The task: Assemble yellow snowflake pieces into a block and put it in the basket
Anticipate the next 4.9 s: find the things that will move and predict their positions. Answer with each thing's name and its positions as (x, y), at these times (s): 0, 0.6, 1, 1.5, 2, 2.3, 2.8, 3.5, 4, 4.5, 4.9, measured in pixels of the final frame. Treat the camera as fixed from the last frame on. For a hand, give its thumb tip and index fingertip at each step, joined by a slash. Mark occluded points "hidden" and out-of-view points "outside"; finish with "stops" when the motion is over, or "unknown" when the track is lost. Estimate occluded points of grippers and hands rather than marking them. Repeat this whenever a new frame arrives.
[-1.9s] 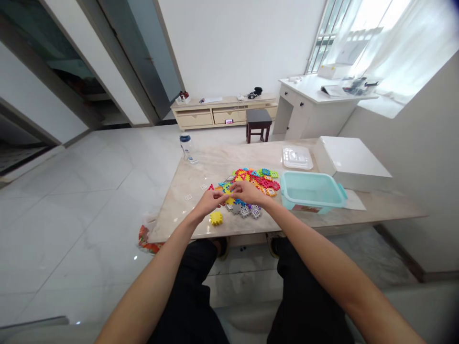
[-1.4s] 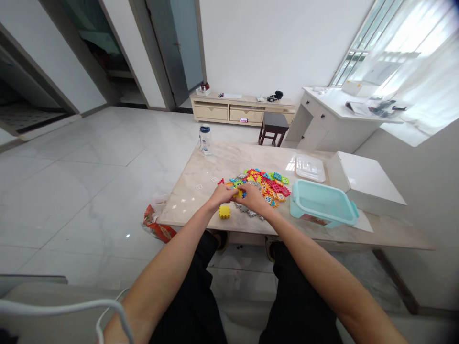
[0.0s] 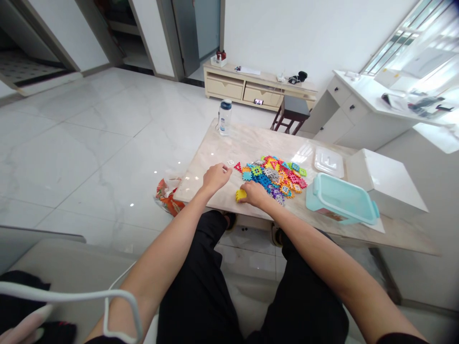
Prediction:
yellow snowflake piece: hidden hidden hidden hidden (270, 162) (271, 159) (263, 187) (252, 183) (251, 188) (242, 192) (242, 193)
left hand: (231, 169)/(228, 172) (229, 174)/(227, 175) (230, 177)/(230, 175) (263, 161)/(264, 160) (269, 167)/(266, 162) (272, 160)/(271, 157) (268, 186)/(264, 179) (253, 182)/(252, 179) (236, 168)/(237, 166) (230, 169)/(232, 167) (229, 171)/(231, 170)
right hand: (240, 202)/(242, 192) (238, 205)/(242, 191) (252, 205)/(250, 191) (276, 201)/(278, 193) (286, 205)/(286, 197) (284, 203)/(285, 195) (264, 197)/(262, 175) (252, 191)/(246, 176) (250, 196)/(250, 185) (241, 200)/(243, 192) (242, 203)/(244, 189)

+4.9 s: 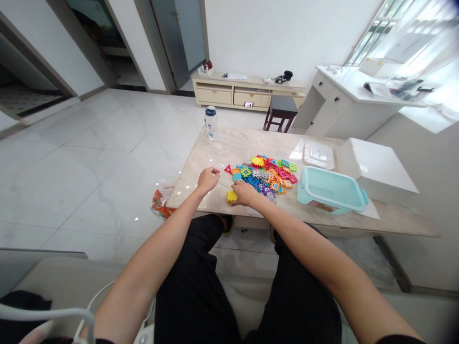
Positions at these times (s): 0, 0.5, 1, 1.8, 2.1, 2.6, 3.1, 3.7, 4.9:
yellow snowflake piece: (257, 161) (257, 161) (259, 160) (263, 164) (263, 167) (252, 175) (237, 185) (237, 177) (234, 193)
left hand: (217, 175)/(219, 173) (225, 173)/(226, 172) (256, 165)/(261, 159) (263, 164)/(264, 164) (261, 166)/(264, 165) (251, 185)/(253, 185) (237, 185)/(237, 187) (233, 175)/(230, 182) (224, 173)/(223, 174)
right hand: (232, 205)/(234, 191) (243, 198)/(245, 191) (272, 200)/(271, 196) (274, 193)/(276, 191) (274, 186)/(275, 184) (251, 185)/(252, 189) (238, 189)/(239, 192) (236, 184)/(233, 171) (232, 200)/(235, 191)

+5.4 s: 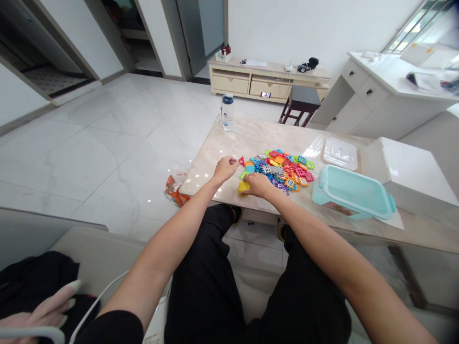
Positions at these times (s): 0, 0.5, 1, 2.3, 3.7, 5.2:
yellow snowflake block stack: (243, 190) (242, 189) (241, 190) (257, 174) (288, 173) (288, 174)
left hand: (239, 163)/(238, 164) (236, 164)/(236, 165) (233, 167)/(234, 167) (260, 170)/(254, 177) (300, 171)/(297, 171) (305, 179)/(298, 175)
right hand: (241, 194)/(246, 184) (242, 198)/(241, 183) (242, 198)/(239, 185) (254, 181)/(259, 174) (276, 182)/(278, 164) (277, 185)/(279, 164)

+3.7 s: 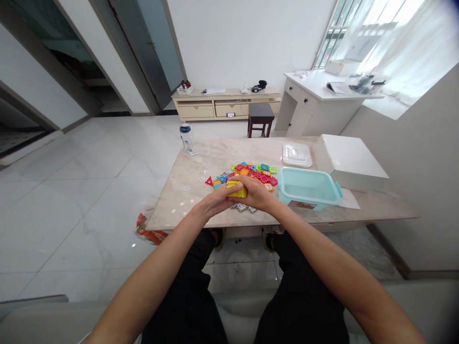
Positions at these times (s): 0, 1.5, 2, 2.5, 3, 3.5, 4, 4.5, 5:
yellow snowflake block stack: (236, 189) (236, 191) (238, 192) (239, 192) (239, 194) (238, 194) (237, 194) (242, 181) (248, 170)
left hand: (243, 186)/(246, 185) (246, 193)/(247, 189) (250, 194)/(250, 189) (251, 193)/(252, 187) (252, 193)/(253, 185) (253, 197)/(253, 187) (249, 196)/(249, 187) (254, 189)/(247, 184) (256, 178)/(248, 167)
right hand: (229, 200)/(228, 183) (232, 202)/(229, 183) (231, 202)/(229, 184) (232, 203)/(229, 184) (230, 202)/(227, 185) (230, 201)/(228, 185) (231, 197)/(227, 185) (247, 182)/(238, 172) (253, 177)/(254, 158)

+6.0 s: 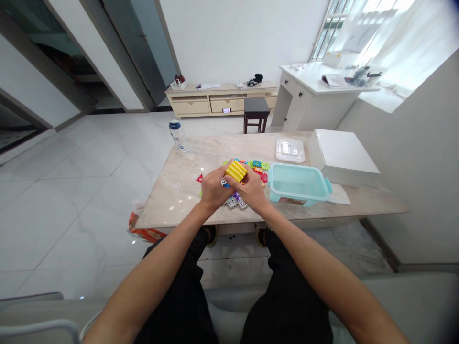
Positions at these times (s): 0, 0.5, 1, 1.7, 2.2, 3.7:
yellow snowflake block stack: (236, 171) (222, 175) (225, 179) (226, 176) (226, 172) (224, 172)
left hand: (237, 181)/(234, 167) (232, 180)/(231, 179) (233, 186)/(231, 182) (235, 182)/(230, 177) (234, 177)/(227, 172) (230, 174)/(228, 170)
right hand: (227, 176)/(229, 168) (224, 190)/(219, 169) (230, 187)/(222, 175) (233, 181)/(224, 167) (230, 180)/(227, 162) (231, 174)/(228, 168)

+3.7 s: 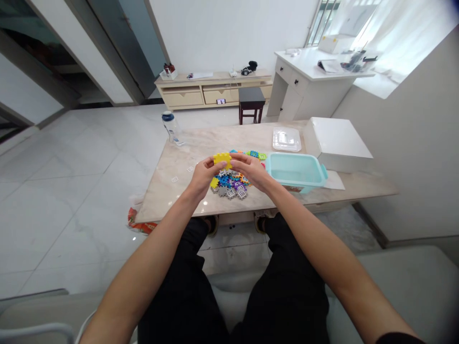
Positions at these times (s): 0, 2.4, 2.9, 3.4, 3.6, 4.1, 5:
yellow snowflake block stack: (222, 161) hidden (270, 169) stops
yellow snowflake piece: (214, 182) (214, 182) (214, 182) (214, 182) (213, 182) (209, 181) (203, 201)
left hand: (229, 163)/(227, 159) (262, 163)/(261, 162) (238, 154)/(237, 151) (198, 176)/(197, 174) (197, 185)/(199, 182) (206, 187)/(204, 180) (204, 194)/(202, 195)

